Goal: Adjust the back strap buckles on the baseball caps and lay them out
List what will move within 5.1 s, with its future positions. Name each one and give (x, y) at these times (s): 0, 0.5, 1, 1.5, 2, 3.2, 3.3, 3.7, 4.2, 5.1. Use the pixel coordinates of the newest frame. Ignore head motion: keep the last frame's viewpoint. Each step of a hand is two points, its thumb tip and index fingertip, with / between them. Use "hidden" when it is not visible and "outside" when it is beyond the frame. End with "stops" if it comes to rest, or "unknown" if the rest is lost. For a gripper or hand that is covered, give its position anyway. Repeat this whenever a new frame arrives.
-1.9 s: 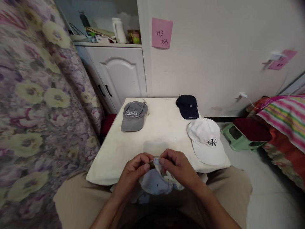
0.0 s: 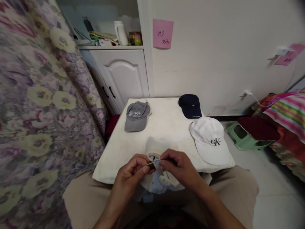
right hand: (160, 162)/(161, 167) (158, 163)/(160, 168) (159, 166)/(160, 169) (159, 167)/(159, 169) (158, 166)/(159, 169) (159, 164)/(159, 166) (158, 165)/(158, 163) (159, 164)/(156, 162) (156, 161)/(159, 160) (156, 162)/(159, 161)

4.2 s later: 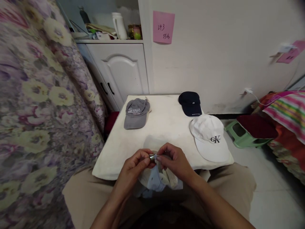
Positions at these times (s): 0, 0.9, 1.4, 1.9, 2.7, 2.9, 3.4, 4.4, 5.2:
left hand: (151, 157)/(149, 163) (151, 158)/(149, 164) (151, 157)/(149, 163) (153, 159)/(152, 165) (153, 157)/(152, 162) (153, 158)/(152, 162) (155, 156)/(153, 161) (140, 168)/(140, 172) (141, 170)/(141, 174)
right hand: (156, 158)/(159, 157) (156, 159)/(159, 158) (155, 158)/(159, 158) (158, 161)/(160, 159) (160, 158)/(159, 157) (159, 158)/(159, 158) (159, 157)/(160, 155) (161, 161)/(161, 160) (157, 170)/(154, 171)

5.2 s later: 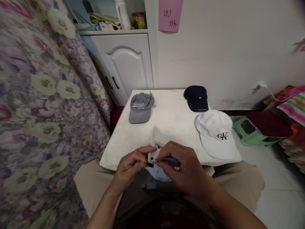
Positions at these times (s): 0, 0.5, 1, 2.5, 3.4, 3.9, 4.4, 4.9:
light blue baseball cap: (160, 165) (159, 166) (160, 166) (162, 165) (169, 164) stops
left hand: (145, 163)/(145, 167) (146, 162)/(147, 166) (149, 160)/(150, 164) (154, 160)/(154, 164) (162, 159)/(163, 152) (167, 151)/(167, 152) (170, 152)/(170, 148) (170, 152)/(168, 149)
right hand: (161, 164)/(158, 165) (161, 164)/(157, 167) (162, 162)/(158, 166) (167, 159)/(164, 162) (167, 151)/(170, 150) (170, 149)/(171, 147) (173, 148)/(171, 144) (172, 148)/(171, 144)

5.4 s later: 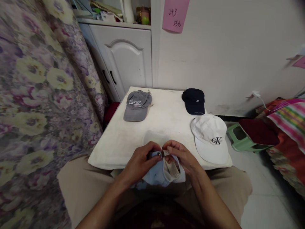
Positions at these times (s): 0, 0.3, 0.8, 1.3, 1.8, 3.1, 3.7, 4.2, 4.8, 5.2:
left hand: (161, 157)/(162, 153) (161, 158)/(161, 155) (162, 159)/(161, 157) (161, 157)/(162, 155) (160, 159)/(159, 162) (163, 163)/(158, 164) (164, 166)/(159, 168) (159, 165)/(164, 167) (158, 156)/(161, 165) (168, 173)/(167, 162)
right hand: (167, 148)/(165, 149) (166, 152)/(168, 154) (170, 153)/(170, 157) (168, 157)/(169, 159) (169, 156)/(169, 159) (171, 161)/(173, 165) (170, 167)/(171, 166) stops

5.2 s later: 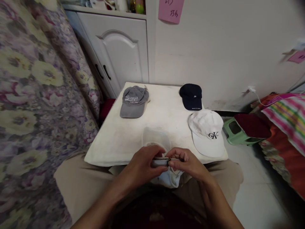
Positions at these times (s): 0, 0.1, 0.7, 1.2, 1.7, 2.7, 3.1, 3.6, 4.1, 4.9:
light blue baseball cap: (162, 167) (164, 167) (161, 166) (161, 166) (161, 166) (162, 165) (162, 165) (163, 164) (163, 163) (162, 160)
left hand: (166, 169)/(165, 158) (167, 168)/(168, 157) (157, 165)/(164, 156) (161, 164)/(163, 158) (160, 164)/(159, 159) (160, 160)/(156, 167) (160, 158)/(156, 163) (163, 157)/(158, 161) (161, 158)/(161, 150) (155, 151)/(151, 155)
right hand: (168, 164)/(168, 161) (168, 163)/(168, 161) (171, 159)/(172, 162) (169, 160)/(171, 162) (169, 157)/(171, 160) (166, 160)/(164, 159) (166, 159)/(164, 158) (168, 155)/(168, 156) (170, 151)/(171, 154) (176, 150)/(177, 151)

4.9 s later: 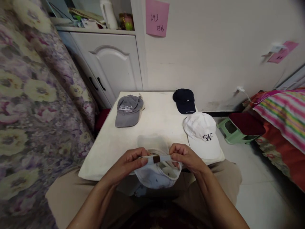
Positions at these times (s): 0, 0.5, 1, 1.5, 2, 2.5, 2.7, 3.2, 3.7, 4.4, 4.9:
light blue baseball cap: (157, 167) (153, 169) (153, 167) (154, 132) (157, 163) (160, 166) (160, 166) (158, 167) stops
left hand: (149, 159)/(146, 163) (155, 166)/(155, 165) (153, 163)/(153, 162) (146, 116)/(147, 112) (155, 165)/(159, 161) (157, 168)/(161, 157) (155, 167)/(159, 156) (154, 163)/(162, 151) (150, 163)/(151, 163) (152, 163)/(152, 161) (153, 162)/(153, 167)
right hand: (170, 156)/(171, 157) (174, 164)/(168, 158) (179, 175)/(169, 164) (174, 123)/(168, 119) (180, 170)/(175, 166) (164, 163)/(164, 160) (164, 164)/(163, 161) (157, 162)/(162, 162) (157, 162)/(158, 158) (157, 164)/(155, 160) (157, 164)/(157, 162)

